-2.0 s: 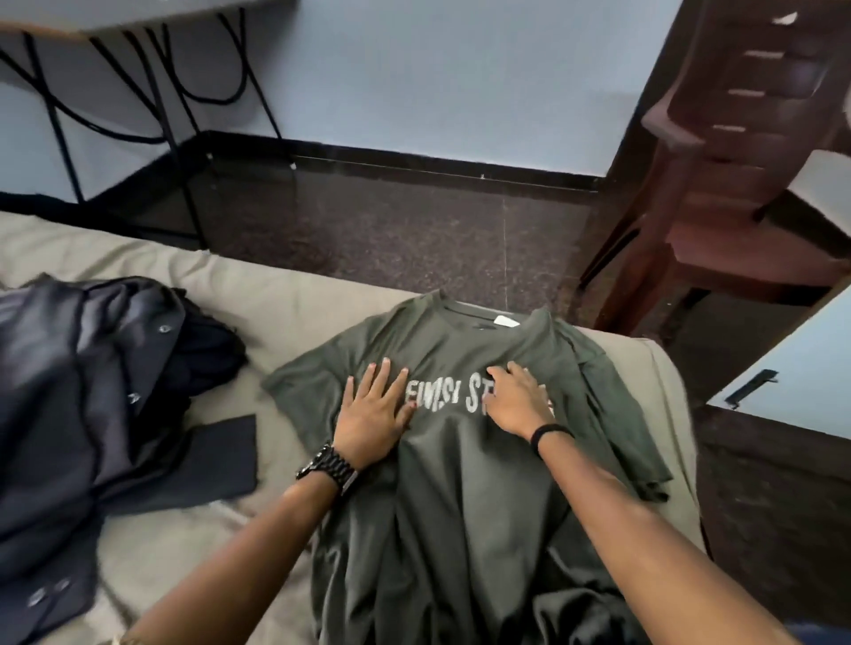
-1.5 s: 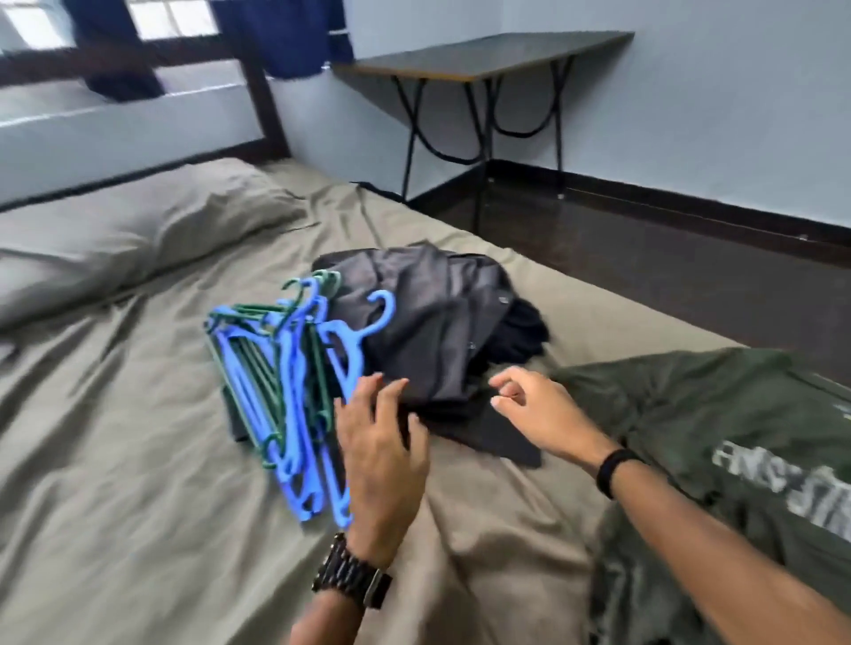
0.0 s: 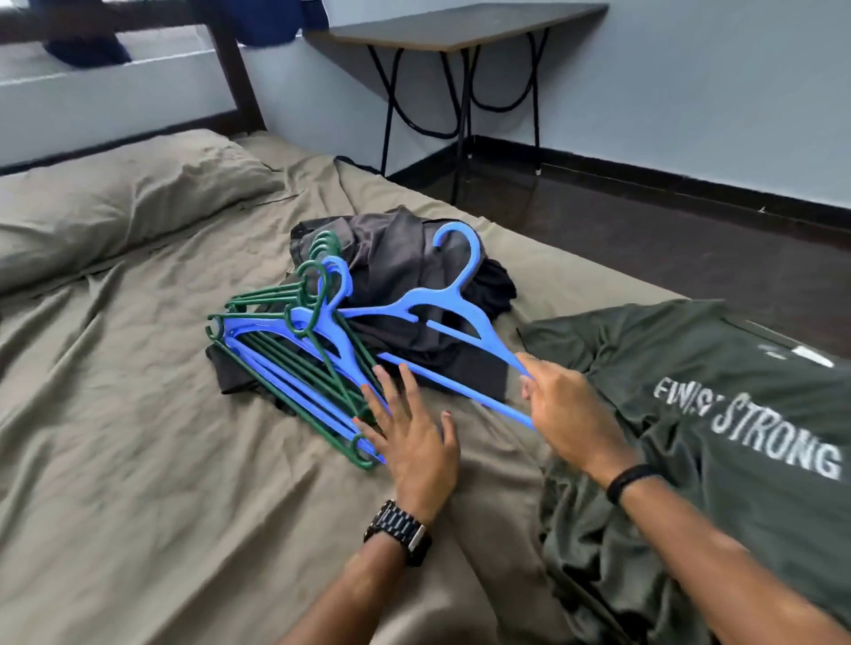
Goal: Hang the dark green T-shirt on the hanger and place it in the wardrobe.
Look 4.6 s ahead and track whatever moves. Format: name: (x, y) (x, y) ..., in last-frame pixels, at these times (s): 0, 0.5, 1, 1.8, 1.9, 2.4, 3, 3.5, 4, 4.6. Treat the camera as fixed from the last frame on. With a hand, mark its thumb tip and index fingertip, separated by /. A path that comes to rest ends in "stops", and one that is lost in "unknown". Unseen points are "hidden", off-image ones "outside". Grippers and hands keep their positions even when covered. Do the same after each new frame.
dark green T-shirt: (725, 465) (725, 465) (725, 465) (709, 486) (716, 483) (732, 461) (712, 452) (711, 448) (733, 446) (771, 433)
blue plastic hanger: (428, 317) (635, 310) outside outside outside outside (791, 263) (810, 255) (826, 250) outside
left hand: (446, 409)/(398, 363) (582, 366)/(584, 368) (772, 363)/(786, 363) (711, 313)/(694, 313) (718, 306)/(707, 309) (754, 288)/(766, 285) (723, 262)/(721, 267) (745, 250)/(716, 258) (749, 254)/(725, 257) (790, 249)/(761, 250)
right hand: (527, 377)/(510, 358) (743, 403)/(726, 383) outside outside outside outside (819, 384)/(780, 348) (818, 366)/(805, 388) outside outside

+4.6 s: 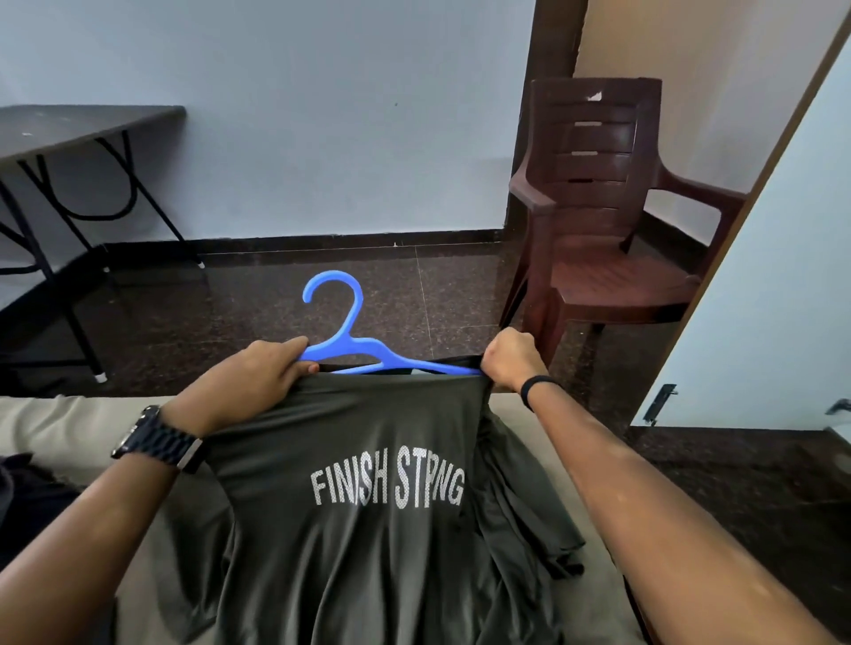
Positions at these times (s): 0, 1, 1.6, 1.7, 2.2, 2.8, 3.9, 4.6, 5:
dark green T-shirt: (386, 519) (415, 399) (513, 268) (531, 253) (665, 177) outside hidden hidden hidden
blue plastic hanger: (348, 351) (406, 151) outside outside outside outside hidden hidden hidden
left hand: (313, 364)/(296, 371) (358, 142)/(341, 167) outside outside outside outside unknown
right hand: (495, 359)/(490, 362) (540, 203)/(547, 216) outside outside outside unknown

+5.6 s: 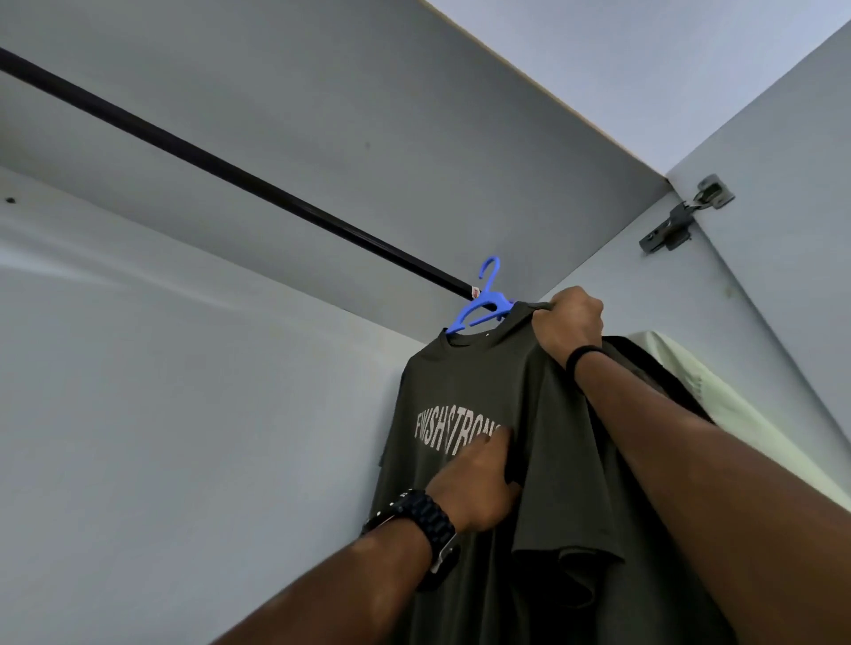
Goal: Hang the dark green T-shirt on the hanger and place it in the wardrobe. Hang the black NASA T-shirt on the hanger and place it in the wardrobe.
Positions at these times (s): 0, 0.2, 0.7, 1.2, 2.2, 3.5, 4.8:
dark green T-shirt: (472, 479) (474, 506) (473, 521) (504, 613) hidden hidden hidden
blue plastic hanger: (484, 303) (482, 334) (495, 342) (513, 336) hidden hidden hidden
left hand: (515, 476)/(508, 448) (488, 477)/(495, 441) (505, 507)/(527, 465) (540, 540)/(565, 498) unknown
right hand: (549, 312)/(552, 321) (524, 324)/(523, 328) (554, 373)/(567, 354) (605, 524)/(606, 519) unknown

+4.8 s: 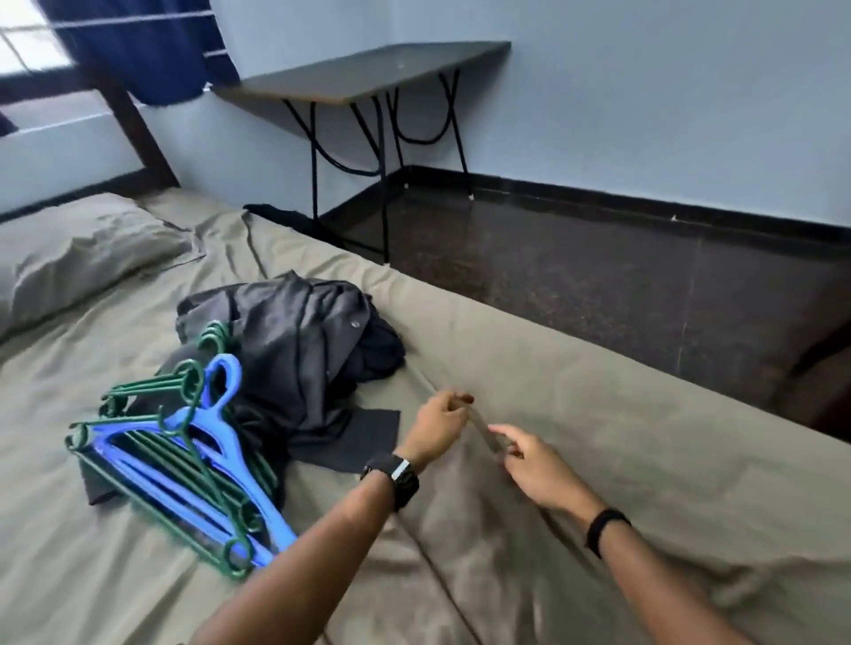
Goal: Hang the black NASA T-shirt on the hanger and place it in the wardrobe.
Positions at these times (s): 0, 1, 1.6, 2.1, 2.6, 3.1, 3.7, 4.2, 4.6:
black NASA T-shirt: (376, 348) (376, 348) (376, 348) (376, 348) (372, 353) (358, 207) (409, 354) (425, 245) (688, 305)
dark grey button shirt: (293, 352) (259, 355) (250, 374) (266, 377) (258, 371) (182, 322) (161, 385) stops
left hand: (460, 415)/(469, 406) (240, 339)/(234, 333) (225, 353)/(206, 350) (320, 323)/(317, 314) (256, 327)/(267, 312) (233, 197)/(231, 171) (350, 222)/(356, 221) (370, 46)/(381, 75) outside
right hand: (501, 455)/(483, 426) (313, 361)/(291, 346) (324, 412)/(316, 411) (367, 329)/(373, 309) (364, 337)/(361, 337) (379, 60)/(372, 57) (431, 187)/(420, 188) (521, 15)/(548, 79) (813, 85)/(793, 52)

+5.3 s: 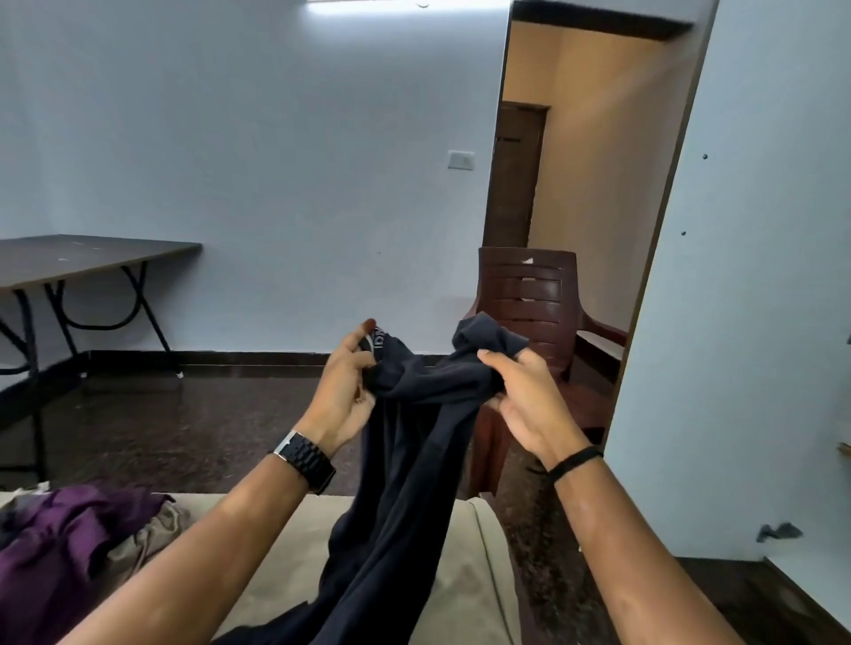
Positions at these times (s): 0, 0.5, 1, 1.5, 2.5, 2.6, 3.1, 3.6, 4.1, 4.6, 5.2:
black NASA T-shirt: (406, 479) (383, 494) (368, 637) (352, 627) (319, 324) (320, 284) outside (179, 424) (306, 644) outside outside
left hand: (376, 367)/(379, 324) (349, 374)/(338, 364) (413, 535)/(418, 544) (368, 488)/(397, 475) (259, 59)/(283, 46) (229, 4)/(245, 13) outside (192, 156)/(182, 161) (266, 443)/(263, 441) (301, 573)/(295, 535) outside
right hand: (478, 351)/(471, 337) (497, 357)/(499, 357) (409, 512)/(410, 511) (422, 535)/(407, 523) (469, 179)/(462, 209) (486, 100)/(459, 139) outside (389, 193)/(403, 226) (406, 463)/(403, 467) (353, 576)/(370, 540) outside

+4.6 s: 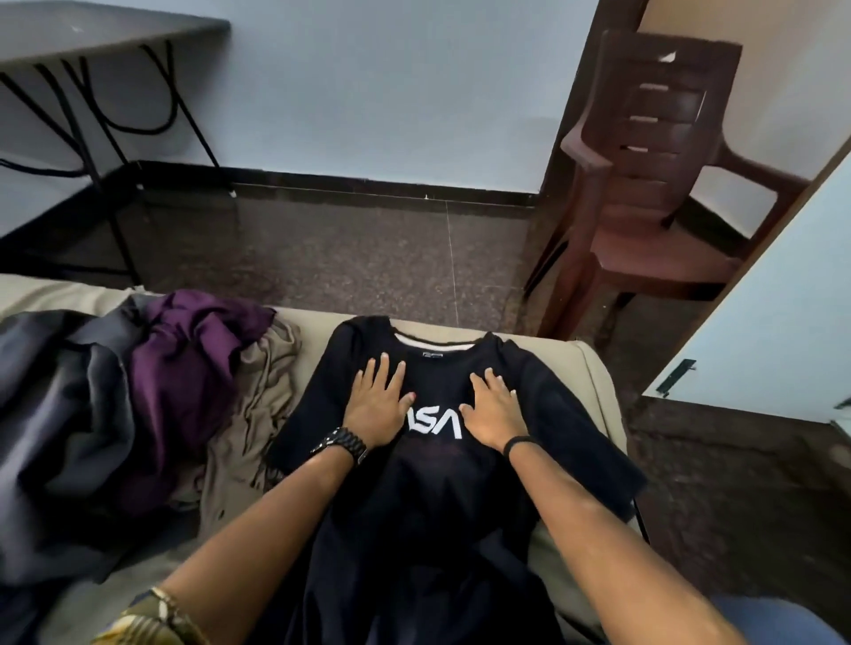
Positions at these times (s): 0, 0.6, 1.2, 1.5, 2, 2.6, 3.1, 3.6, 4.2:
black NASA T-shirt: (432, 492) (432, 492) (432, 492) (432, 492) (432, 492) (432, 492) (424, 481) (421, 481) (418, 473)
blue plastic hanger: hidden outside outside outside (56, 468) (468, 339) (521, 322) (519, 323) (478, 301)
left hand: (410, 393)/(398, 359) (106, 634)/(133, 579) outside outside (90, 553)/(111, 540) (453, 409)/(445, 419) (406, 333)/(380, 338) (387, 330)/(386, 339) (371, 320)/(369, 318)
right hand: (463, 402)/(475, 372) (177, 618)/(160, 614) outside outside (221, 564)/(208, 583) (514, 370)/(507, 385) (559, 346)/(559, 363) (563, 343)/(561, 354) (510, 310)/(528, 328)

